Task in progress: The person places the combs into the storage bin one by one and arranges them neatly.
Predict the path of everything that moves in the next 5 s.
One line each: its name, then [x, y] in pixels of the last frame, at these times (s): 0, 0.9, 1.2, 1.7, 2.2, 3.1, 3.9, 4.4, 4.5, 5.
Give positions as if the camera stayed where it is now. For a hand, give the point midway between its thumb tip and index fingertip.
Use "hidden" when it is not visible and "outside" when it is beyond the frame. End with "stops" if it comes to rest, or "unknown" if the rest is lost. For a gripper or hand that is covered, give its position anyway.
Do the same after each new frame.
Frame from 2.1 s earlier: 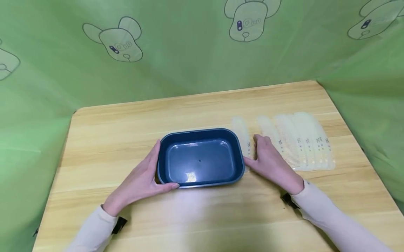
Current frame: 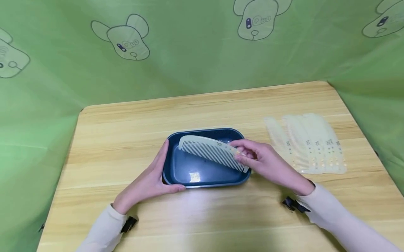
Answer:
translucent cream comb: [213, 153] [207, 165] [208, 168] [206, 171] stops
right hand: [241, 152] [231, 160] [230, 162] [228, 164] [227, 165] [228, 156] [249, 150] [264, 144] [267, 144] [281, 143]

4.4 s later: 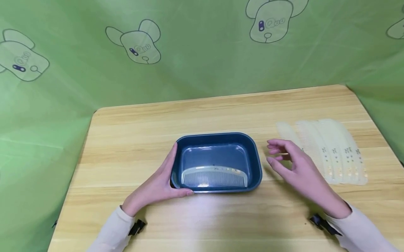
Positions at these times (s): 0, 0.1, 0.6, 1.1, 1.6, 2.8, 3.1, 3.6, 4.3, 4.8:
translucent cream comb: [293, 148] [293, 148] [293, 148] [293, 148] [292, 150] [282, 147] [278, 142] [262, 144] [234, 155] [222, 161]
right hand: [276, 150] [279, 150] [294, 149] [302, 150] [303, 150] [300, 143] [297, 142] [282, 145] [256, 151] [243, 155]

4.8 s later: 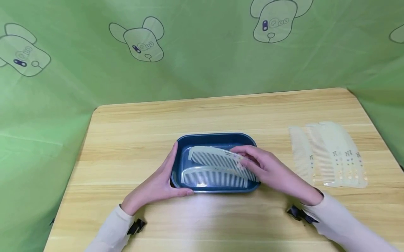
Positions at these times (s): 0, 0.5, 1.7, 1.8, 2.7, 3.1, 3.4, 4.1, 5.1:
translucent cream comb: [223, 161] [215, 169] [212, 176] stops
right hand: [245, 155] [235, 161] [230, 169] [231, 169] [231, 168] [235, 167] [249, 161] [271, 158] [310, 160]

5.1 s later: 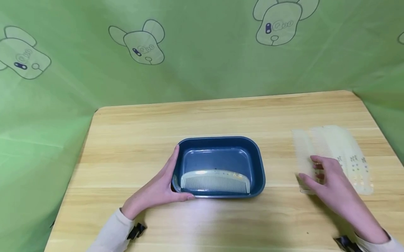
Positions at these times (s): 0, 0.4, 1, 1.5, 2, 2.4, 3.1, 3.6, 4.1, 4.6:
translucent cream comb: [306, 159] [305, 159] [298, 155] [285, 150] [248, 155] [228, 164] [219, 173] [217, 178] stops
right hand: [314, 166] [319, 166] [314, 161] [307, 156] [274, 158] [256, 164] [244, 169] [240, 171] [239, 176] [238, 176]

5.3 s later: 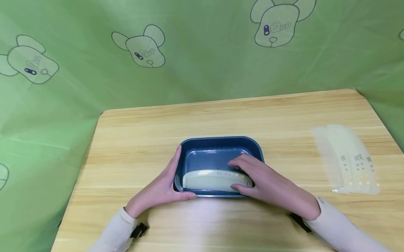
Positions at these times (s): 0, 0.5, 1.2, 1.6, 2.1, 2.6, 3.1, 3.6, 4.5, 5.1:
translucent cream comb: [333, 158] [333, 158] [333, 158] [333, 158] [333, 158] [331, 156] [327, 152] [321, 151] [300, 149] [279, 151]
right hand: [240, 175] [265, 166] [301, 161] [320, 160] [336, 163] [346, 164] [347, 163] [342, 158] [322, 154] [306, 154]

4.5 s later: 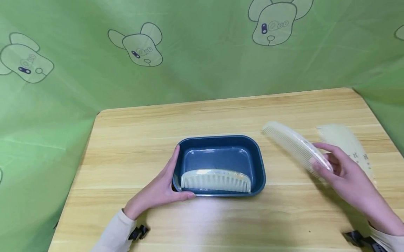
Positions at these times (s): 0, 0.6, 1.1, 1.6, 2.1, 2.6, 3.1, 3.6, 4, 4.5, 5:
translucent cream comb: [298, 148] [278, 149] [254, 156] [239, 161] [226, 166] [219, 176] [216, 180] stops
right hand: [320, 153] [304, 153] [281, 157] [266, 160] [252, 164] [242, 170] [239, 174] [239, 176] [239, 176] [239, 172] [251, 168]

